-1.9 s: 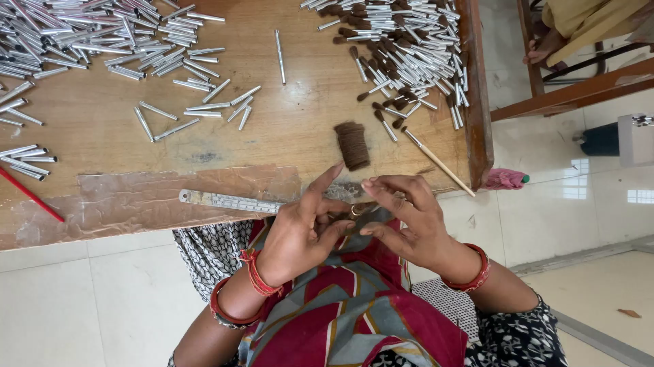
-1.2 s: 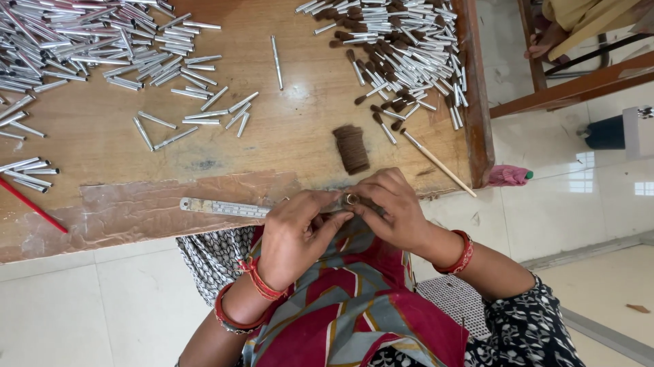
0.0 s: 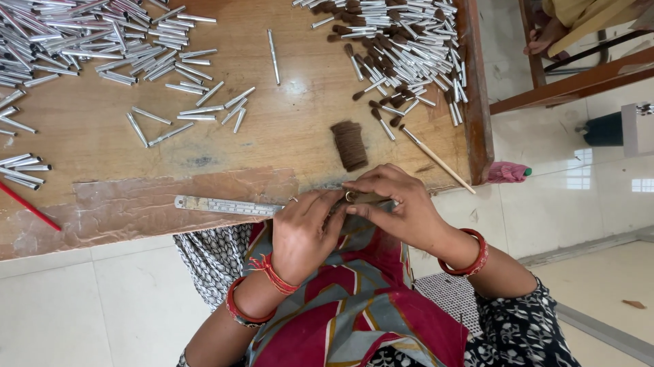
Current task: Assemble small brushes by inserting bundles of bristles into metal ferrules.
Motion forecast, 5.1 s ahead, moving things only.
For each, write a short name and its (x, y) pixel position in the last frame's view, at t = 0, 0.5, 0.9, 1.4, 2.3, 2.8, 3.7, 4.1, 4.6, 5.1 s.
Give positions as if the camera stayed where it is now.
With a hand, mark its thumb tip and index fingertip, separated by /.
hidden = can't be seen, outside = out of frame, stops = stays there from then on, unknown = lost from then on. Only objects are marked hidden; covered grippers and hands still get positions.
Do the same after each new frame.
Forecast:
silver metal ferrule: (239, 120) (239, 120) (239, 120) (239, 120) (239, 120) (280, 149) (347, 237) (345, 226) (347, 229) (349, 230)
small brown bristle tuft: (350, 197) (353, 197) (357, 223) (359, 227) hidden hidden (353, 236) (354, 227) (356, 232) (358, 232)
left hand: (341, 208)/(338, 193) (348, 216)/(339, 195) (349, 233)/(356, 234) (341, 232)/(344, 229) (316, 196)/(317, 192) (278, 154)/(269, 148) (336, 228)/(336, 225) (333, 223)/(329, 218) (334, 226)/(332, 221) (336, 230)/(332, 219)
right hand: (354, 213)/(347, 186) (360, 199)/(358, 190) (371, 228)/(366, 222) (379, 241)/(375, 235) (378, 229)/(368, 222) (383, 230)/(368, 222) (361, 239)/(358, 229) (361, 233)/(355, 215) (358, 242)/(349, 216) (362, 242)/(355, 224)

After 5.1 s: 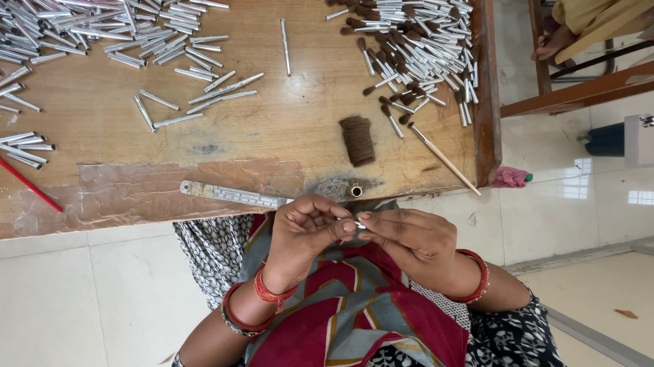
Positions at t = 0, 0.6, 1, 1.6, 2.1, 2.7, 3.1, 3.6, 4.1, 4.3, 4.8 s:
wooden-handled brush: (443, 158) (443, 158) (443, 158) (419, 196) (389, 214) (445, 154) stops
steel ruler: (239, 197) (239, 197) (239, 197) (239, 197) (239, 197) (239, 197) (239, 197) (239, 197) (239, 197) (239, 197) (224, 198)
silver metal ferrule: (359, 224) (357, 220) (351, 218) (328, 190) (337, 197) (345, 195) (361, 210) (365, 204) (361, 221) (352, 227) (315, 213)
small brown bristle tuft: (367, 227) (369, 222) hidden hidden hidden hidden hidden hidden hidden (341, 226) (301, 213)
left hand: (344, 224)/(341, 213) (341, 222)/(337, 214) (348, 224)/(344, 211) (330, 196)/(327, 186) (338, 203)/(333, 195) (343, 207)/(342, 190) (361, 217)/(356, 207) (362, 221)/(360, 210) (350, 229)/(338, 219) (327, 231)/(324, 229) (274, 221)/(275, 203)
right hand: (371, 238)/(365, 219) (366, 241)/(374, 212) (364, 227)/(365, 213) (410, 195)/(409, 183) (386, 219)/(377, 206) (442, 158)/(442, 144) (370, 214)/(370, 198) (369, 209)/(373, 202) (368, 229)/(368, 219) (362, 231)/(355, 219) (338, 225)/(319, 211)

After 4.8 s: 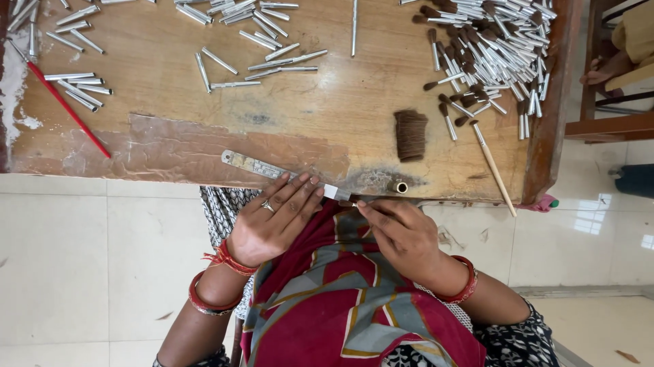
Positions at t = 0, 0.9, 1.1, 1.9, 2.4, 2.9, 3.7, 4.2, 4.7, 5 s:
thick brown bristle bundle: (411, 136) (411, 136) (417, 147) (421, 154) (420, 158) (423, 132) stops
steel ruler: (281, 174) (340, 170) stops
silver metal ferrule: (359, 205) (482, 132) stops
small brown bristle tuft: (346, 203) (474, 118) (476, 113) stops
small brown bristle tuft: hidden hidden hidden hidden hidden (412, 188) (409, 226) (405, 228) (412, 196) (408, 194)
left hand: (313, 206)/(319, 188) (398, 161)/(398, 135) (415, 148)/(422, 122) (416, 173)/(438, 123) (410, 173)/(427, 131) (422, 158)/(432, 113) (401, 233)/(405, 219) (402, 235)/(402, 234) (403, 205)/(405, 183) (401, 203)/(412, 187)
right hand: (373, 221)/(360, 204) (473, 153)/(475, 137) (450, 199)/(429, 174) (426, 196)/(425, 184) (428, 200)/(422, 189) (426, 203)/(422, 184) (419, 231)/(422, 226) (407, 243)/(416, 226) (422, 205)/(422, 193) (415, 205)/(418, 191)

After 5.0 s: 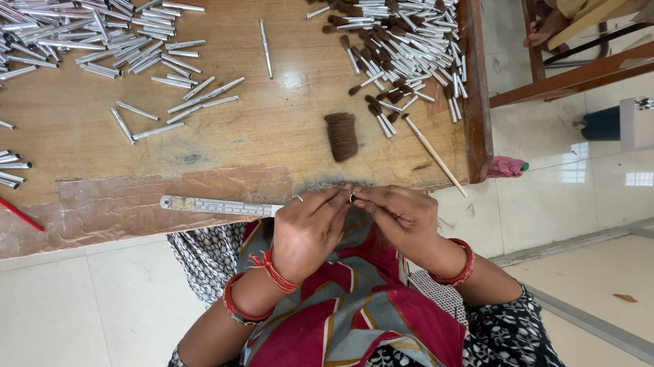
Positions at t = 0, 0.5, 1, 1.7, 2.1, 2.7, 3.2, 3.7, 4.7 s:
small brown bristle tuft: (354, 195) (351, 196) (354, 196) (351, 197) (347, 197) (348, 194) (344, 191) (354, 219) (362, 238)
left hand: (346, 206)/(349, 189) (341, 206)/(336, 166) (338, 212)/(326, 160) (329, 212)/(320, 192) (349, 214)/(337, 189) (343, 203)/(338, 190) (342, 204)/(338, 191) (347, 229)/(357, 227) (349, 236)/(347, 237)
right hand: (363, 204)/(361, 190) (360, 216)/(356, 188) (353, 203)/(352, 185) (351, 206)/(344, 186) (357, 205)/(345, 185) (356, 213)/(344, 180) (348, 200)/(344, 186) (369, 225)/(364, 217) (362, 244)/(354, 225)

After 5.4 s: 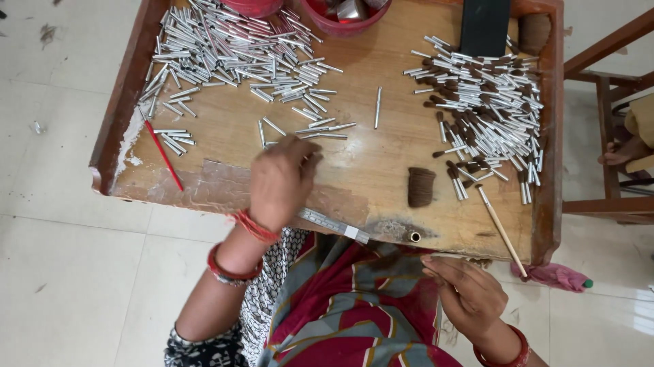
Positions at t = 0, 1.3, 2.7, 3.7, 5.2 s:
wooden-handled brush: (502, 230) (502, 230) (502, 230) (502, 230) (438, 259)
silver metal ferrule: hidden (409, 272) (404, 264) (404, 260) (390, 226)
left hand: (317, 156)/(316, 151) (399, 258)/(396, 252) (392, 259)/(389, 252) (392, 260)/(389, 252) (387, 229)/(386, 222)
right hand: (438, 269)/(432, 257) (420, 278)/(423, 269) (406, 276)/(424, 236) (412, 279)/(428, 253) (430, 263)/(426, 248)

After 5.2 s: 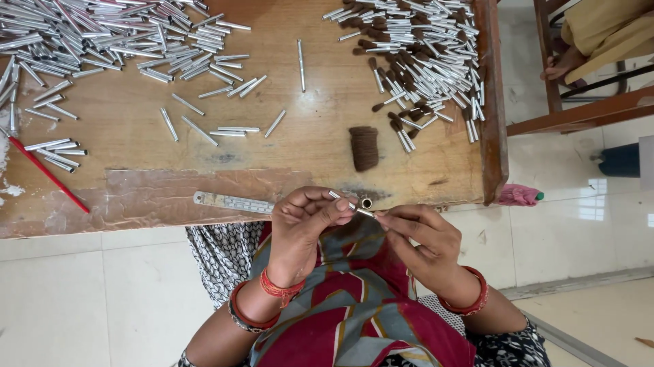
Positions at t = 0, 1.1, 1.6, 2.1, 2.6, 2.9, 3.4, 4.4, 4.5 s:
wooden-handled brush: (396, 223) (455, 162) (455, 162) (455, 162) (455, 162) (455, 162) (455, 162) hidden hidden
silver metal ferrule: (341, 200) (364, 212) (366, 215) (369, 218) (362, 230) (339, 223) (331, 219) (430, 121) hidden
small brown bristle tuft: hidden hidden hidden hidden hidden (329, 221) (318, 218) (419, 105) hidden
left hand: (338, 204)/(337, 196) (361, 223)/(358, 211) (364, 231)/(361, 221) (362, 235)/(366, 222) (354, 249)/(352, 242) (303, 228)/(300, 213) (279, 229)/(288, 209) (343, 177)/(340, 158) (358, 155)/(353, 136)
right hand: (390, 228)/(382, 215) (387, 210)/(387, 196) (371, 219)/(375, 213) (376, 220)/(379, 215) (367, 237)/(368, 230) (350, 233)/(342, 219) (348, 231)/(330, 218) (431, 137)/(434, 116) (424, 155)/(419, 138)

